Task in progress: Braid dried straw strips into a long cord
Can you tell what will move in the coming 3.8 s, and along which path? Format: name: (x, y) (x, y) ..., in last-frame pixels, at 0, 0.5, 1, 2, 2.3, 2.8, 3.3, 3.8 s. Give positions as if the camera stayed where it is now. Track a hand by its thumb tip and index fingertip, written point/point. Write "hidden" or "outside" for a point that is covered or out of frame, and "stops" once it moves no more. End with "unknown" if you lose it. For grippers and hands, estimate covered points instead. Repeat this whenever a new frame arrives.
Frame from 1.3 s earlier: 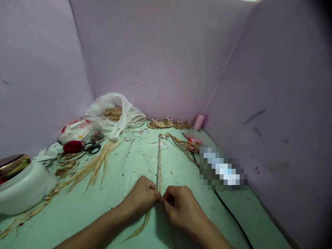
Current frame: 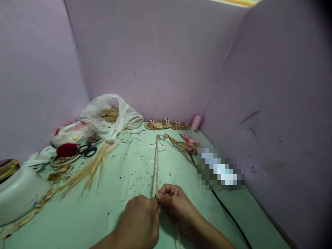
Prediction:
dried straw strip: hidden hidden hidden hidden hidden (102, 205) (124, 222) (118, 226)
left hand: (158, 211)/(154, 222) (156, 201)/(153, 207) (154, 204)/(155, 209) (108, 147)/(110, 148) (101, 149)/(101, 150) (129, 169)/(126, 173) (145, 189)/(140, 192) (150, 195)/(146, 194)
right hand: (155, 196)/(161, 197) (153, 204)/(158, 200) (159, 219)/(159, 229) (152, 199)/(159, 208) (151, 199)/(160, 206) (152, 200)/(157, 206) stops

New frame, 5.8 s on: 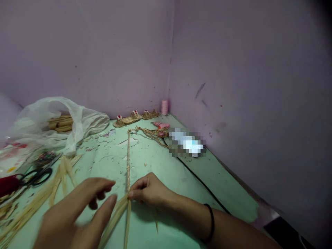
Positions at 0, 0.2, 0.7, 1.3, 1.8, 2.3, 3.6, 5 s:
dried straw strip: (112, 225) (108, 229) (97, 238) outside outside (102, 243) (139, 231) hidden
right hand: (129, 198)/(129, 200) (128, 198)/(128, 200) (127, 200)/(128, 201) (126, 200)/(128, 202) (125, 201)/(129, 203) (124, 200)/(132, 198) (120, 200)/(127, 198) (132, 200)/(136, 203)

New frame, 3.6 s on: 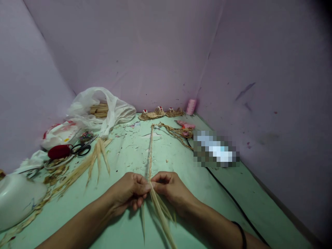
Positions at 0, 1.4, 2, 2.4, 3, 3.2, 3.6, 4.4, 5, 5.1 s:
left hand: (154, 189)/(147, 192) (149, 191)/(149, 197) (151, 193)/(151, 199) (154, 191)/(151, 200) (155, 212)/(155, 217) (151, 192)/(148, 201) (150, 194)/(145, 199) (148, 198)/(150, 203) (148, 197)/(148, 205) (147, 197)/(145, 207)
right hand: (148, 186)/(151, 185) (156, 189)/(158, 193) (154, 204)/(157, 214) (148, 186)/(150, 195) (149, 192)/(147, 195) (147, 190)/(149, 195) (150, 190)/(148, 198) (152, 209)/(155, 221) (151, 195)/(153, 197) (151, 195)/(153, 196)

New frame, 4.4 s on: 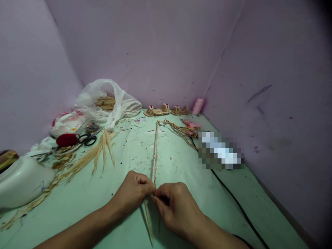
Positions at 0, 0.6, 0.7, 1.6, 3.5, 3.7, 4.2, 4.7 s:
braided straw cord: (156, 157) (156, 157) (155, 157) (154, 158) hidden (153, 140) (156, 159) (158, 156)
dried straw strip: (110, 148) (110, 148) (110, 148) (110, 148) (113, 152) (111, 147) (172, 184) (172, 195)
right hand: (155, 201)/(158, 213) (155, 189)/(157, 191) (155, 188)/(157, 190) (150, 193)/(155, 190) (105, 136)/(109, 136) (106, 131)/(106, 132) (168, 177)/(171, 177) (165, 186)/(160, 190)

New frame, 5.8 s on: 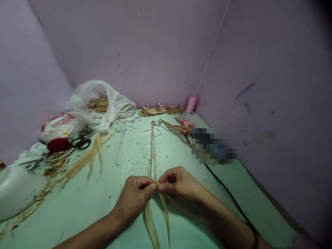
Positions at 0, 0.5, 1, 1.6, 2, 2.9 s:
dried straw strip: (171, 198) (164, 206) (156, 216) (145, 220) (144, 225) hidden
left hand: (157, 186)/(159, 194) (155, 188)/(151, 201) (155, 183)/(156, 193) (154, 188)/(149, 200) (154, 191)/(148, 200) (159, 189)/(159, 190)

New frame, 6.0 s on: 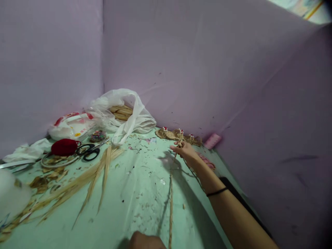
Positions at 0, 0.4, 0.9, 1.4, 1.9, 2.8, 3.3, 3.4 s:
braided straw cord: (172, 197) (163, 189) (149, 178) (131, 162) (163, 146) (158, 156) (161, 157) (162, 158)

